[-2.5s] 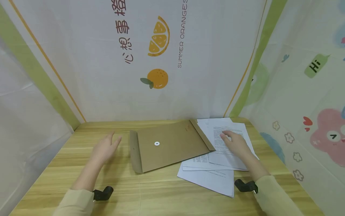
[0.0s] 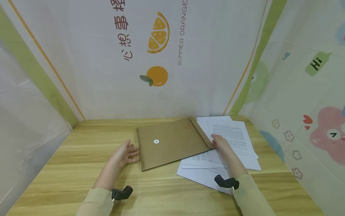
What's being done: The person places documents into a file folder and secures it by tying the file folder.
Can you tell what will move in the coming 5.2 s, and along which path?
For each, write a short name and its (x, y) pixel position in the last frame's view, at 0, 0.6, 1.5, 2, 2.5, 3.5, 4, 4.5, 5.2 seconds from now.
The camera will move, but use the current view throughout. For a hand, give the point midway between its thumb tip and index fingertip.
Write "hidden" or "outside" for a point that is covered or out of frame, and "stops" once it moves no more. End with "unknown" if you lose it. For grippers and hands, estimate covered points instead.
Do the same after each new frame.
brown paper file folder: (170, 143) (169, 144) (170, 136) (171, 132) (171, 132) (168, 141) (166, 143) (158, 140) (142, 139)
left hand: (128, 144) (136, 146) (135, 141) (136, 139) (130, 137) (128, 141) (134, 145) (127, 147) (114, 153)
right hand: (210, 135) (210, 137) (206, 135) (192, 138) (192, 138) (193, 136) (190, 134) (182, 140) (171, 151)

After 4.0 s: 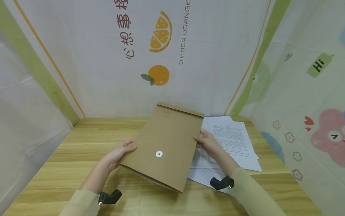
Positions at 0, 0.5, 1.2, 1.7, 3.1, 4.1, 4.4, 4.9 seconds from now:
brown paper file folder: (167, 143) (159, 139) (142, 138) (134, 140) (115, 147) (117, 145) stops
left hand: (134, 144) (128, 146) (115, 152) (109, 157) (95, 165) (104, 171) (106, 175) (124, 159)
right hand: (191, 133) (183, 140) (171, 150) (167, 155) (154, 153) (150, 153) (152, 152) (154, 155)

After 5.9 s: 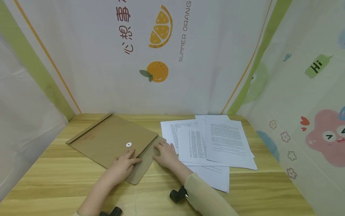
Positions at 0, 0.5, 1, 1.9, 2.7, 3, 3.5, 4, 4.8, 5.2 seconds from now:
left hand: (134, 162) (130, 158) (129, 159) (137, 162) (146, 147) (155, 145) (170, 144) (183, 141) (199, 144) (202, 145)
right hand: (151, 151) (150, 152) (150, 151) (153, 150) (167, 146) (181, 144) (213, 137) (236, 134) (246, 141) (245, 140)

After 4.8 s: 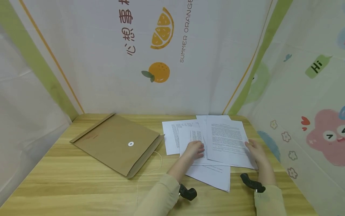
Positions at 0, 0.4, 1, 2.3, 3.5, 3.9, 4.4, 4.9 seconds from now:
thin bundle of printed white documents: (229, 141) (229, 141) (226, 141) (225, 134) (204, 112) (201, 113) (196, 120) (199, 134)
left hand: (200, 144) (203, 145) (204, 147) (203, 148) (188, 138) (187, 141) (180, 139) (159, 134)
right hand: (246, 141) (246, 140) (248, 140) (245, 139) (225, 130) (217, 133) (217, 136) (227, 143)

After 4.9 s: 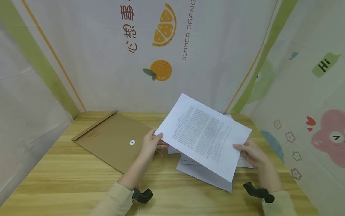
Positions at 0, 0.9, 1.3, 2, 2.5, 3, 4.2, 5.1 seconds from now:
thin bundle of printed white documents: (202, 133) (193, 146) (188, 154) (187, 166) (185, 165) (184, 156) (168, 157) (150, 151)
left hand: (161, 133) (147, 143) (142, 149) (139, 159) (137, 153) (137, 151) (137, 148) (135, 153)
right hand: (230, 142) (221, 149) (216, 155) (214, 161) (213, 160) (212, 149) (195, 156) (176, 146)

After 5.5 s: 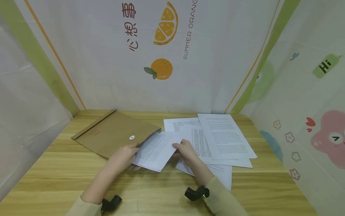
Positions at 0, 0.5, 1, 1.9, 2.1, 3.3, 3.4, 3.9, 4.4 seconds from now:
left hand: (134, 152) (132, 148) (133, 147) (134, 148) (134, 148) (137, 158) (138, 159) (143, 154) (153, 139)
right hand: (170, 144) (160, 141) (156, 145) (149, 141) (148, 141) (154, 140) (156, 139) (170, 137) (192, 135)

